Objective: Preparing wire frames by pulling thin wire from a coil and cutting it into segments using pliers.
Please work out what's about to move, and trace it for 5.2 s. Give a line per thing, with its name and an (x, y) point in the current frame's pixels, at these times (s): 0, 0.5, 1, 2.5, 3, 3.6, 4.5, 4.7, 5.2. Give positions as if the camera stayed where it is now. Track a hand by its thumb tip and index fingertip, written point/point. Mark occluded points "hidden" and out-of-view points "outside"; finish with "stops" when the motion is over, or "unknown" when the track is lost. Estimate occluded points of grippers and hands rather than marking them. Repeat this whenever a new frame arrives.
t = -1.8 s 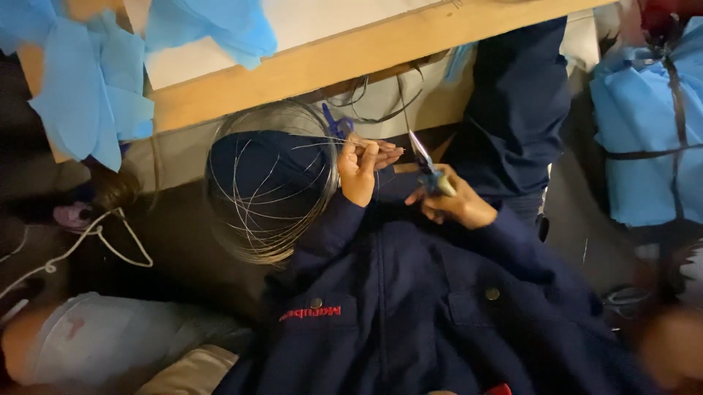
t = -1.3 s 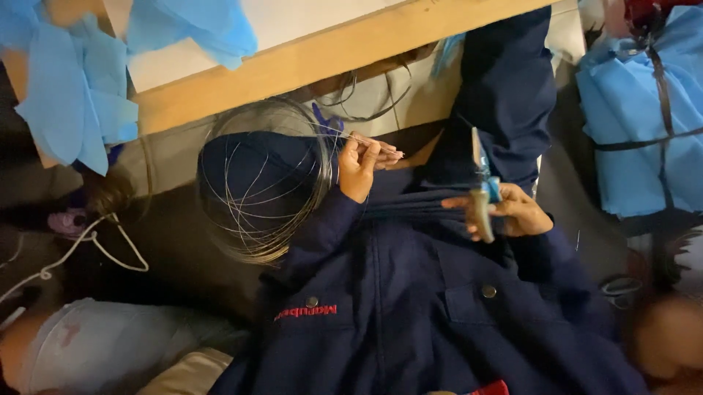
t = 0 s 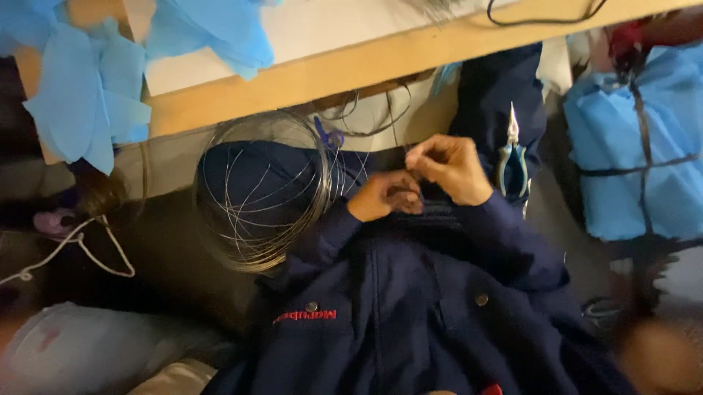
thin wire segment: hidden hidden hidden (461, 123) (438, 105) (401, 75) (404, 97) (405, 97) (389, 98)
left hand: (419, 200)/(419, 194) (365, 130)/(358, 127) (361, 112)/(368, 110) (407, 157)/(409, 159) (478, 140)/(470, 146) (401, 69)/(403, 61) (403, 82)/(401, 70) (403, 83)/(404, 72) (393, 81)/(394, 79)

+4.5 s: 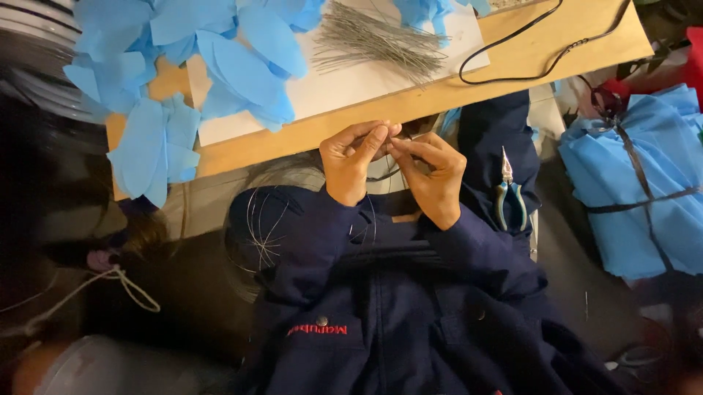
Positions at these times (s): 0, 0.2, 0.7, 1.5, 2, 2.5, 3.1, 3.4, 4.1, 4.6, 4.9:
blue-handled needle-nose pliers: (509, 187) (509, 187) (509, 187) (509, 187) (509, 187) (509, 187) (509, 187) (509, 187) (505, 191) (479, 202) (414, 229)
thin wire segment: (389, 139) (390, 139) (379, 141) (364, 144) (323, 167) (324, 175) (312, 194) (318, 195) (343, 203) (338, 206) (334, 207)
left hand: (387, 128)/(386, 120) (387, 129)/(388, 121) (380, 128)/(381, 127) (376, 149)/(375, 155) (326, 165)/(328, 170) (333, 177)/(334, 180) (348, 185)/(350, 192) (356, 188)/(359, 193) (370, 195)/(373, 198) (363, 196)/(364, 198) (361, 196)/(363, 197)
right hand: (390, 148)/(392, 143) (392, 149)/(394, 145) (381, 154)/(383, 147) (371, 168)/(373, 161) (366, 197)/(372, 181) (369, 192)/(369, 191) (372, 207)/(372, 198) (395, 200)/(390, 196) (481, 216)/(508, 212) (471, 225)/(468, 220) (406, 247)/(406, 252)

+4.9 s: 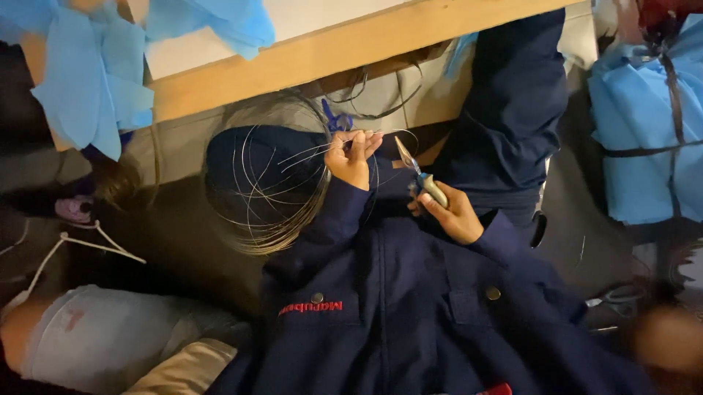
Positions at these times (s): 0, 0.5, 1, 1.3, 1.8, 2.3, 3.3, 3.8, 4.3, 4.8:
blue-handled needle-nose pliers: (421, 176) (409, 170) (397, 149) (397, 148) (397, 151) (398, 150) (399, 154) (399, 154) (401, 155) (404, 158)
thin wire segment: (327, 148) (326, 148) (328, 153) (328, 155) (329, 157) (329, 158) (331, 160) (330, 162) stops
left hand: (358, 134)/(361, 135) (357, 132)/(361, 135) (361, 137)/(363, 138) (362, 138)/(365, 139) (362, 139)/(363, 142) (364, 141)/(364, 144) (364, 145)/(363, 147) (365, 145)/(364, 148) (366, 149)/(365, 152) (369, 152)/(369, 156)
right hand: (411, 197)/(411, 201) (411, 193)/(408, 194) (392, 177)/(391, 171) (388, 177)/(391, 169) (388, 179)/(392, 172) (388, 181)/(392, 172) (390, 186)/(393, 176) (386, 185)/(391, 176) (390, 186)/(392, 179) (393, 187)/(401, 180)

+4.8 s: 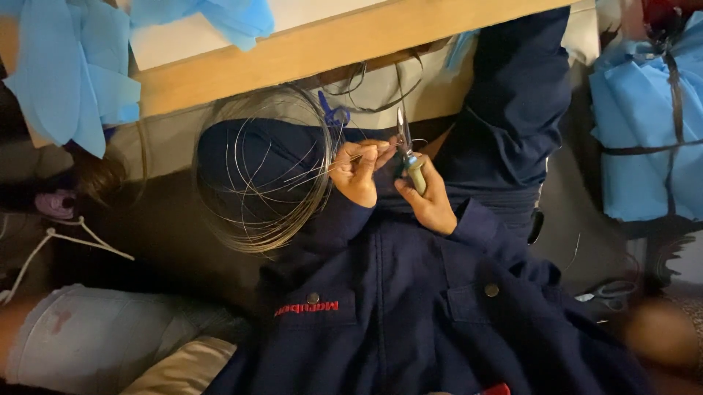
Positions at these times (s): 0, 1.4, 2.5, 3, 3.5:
blue-handled needle-nose pliers: (409, 155) (424, 153) (533, 124) (519, 145) (519, 145)
thin wire segment: (333, 162) (332, 149) (427, 149) hidden hidden
thin wire segment: (334, 167) (333, 151) (430, 153) (417, 114) hidden
left hand: (372, 148)/(372, 152) (370, 136)/(373, 137) (439, 151)/(438, 156) (442, 168)/(447, 174) (413, 142)/(423, 145)
right hand: (395, 185)/(404, 177) (403, 165)/(416, 169) (511, 145)/(518, 136) (428, 136)/(432, 128) outside

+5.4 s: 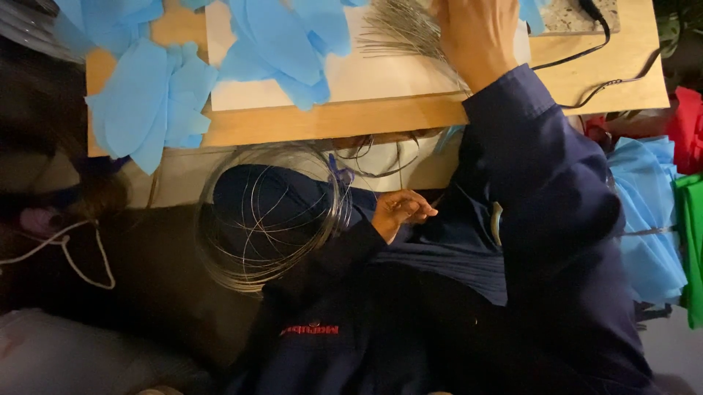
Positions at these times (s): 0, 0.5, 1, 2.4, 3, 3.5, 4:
thin wire segment: hidden hidden hidden (381, 188) (402, 193) (421, 198) (473, 174)
left hand: (416, 205)/(421, 206) (416, 205)/(421, 207) (413, 202)/(418, 204) (412, 180)/(408, 175) (406, 189)/(418, 188) (423, 200)/(421, 206) (422, 198)/(421, 203)
right hand: (443, 3)/outside (446, 6)/(440, 4) (457, 8)/(448, 6) (417, 216)/(419, 220) (449, 199)/(443, 202) (426, 194)/(430, 195) (445, 183)/(444, 192)

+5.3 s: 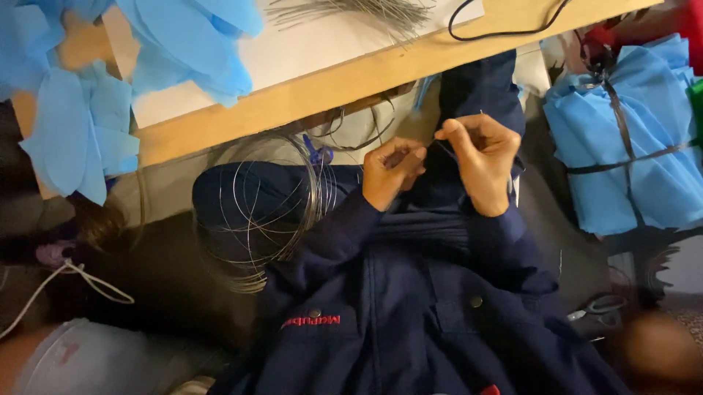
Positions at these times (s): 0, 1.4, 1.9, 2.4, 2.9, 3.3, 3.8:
thin wire segment: hidden hidden hidden (347, 125) (309, 139) (282, 149) (266, 163)
left hand: (422, 151)/(420, 153) (380, 130)/(377, 122) (378, 125)/(375, 119) (349, 125)/(349, 123) (342, 150)/(340, 156) (300, 153)/(298, 157) (293, 160)/(296, 164)
right hand: (444, 118)/(443, 134) (380, 152)/(378, 151) (381, 152)/(381, 151) (365, 167)/(366, 164) (351, 167)/(352, 162) (336, 190)/(339, 177) (365, 188)/(364, 176)

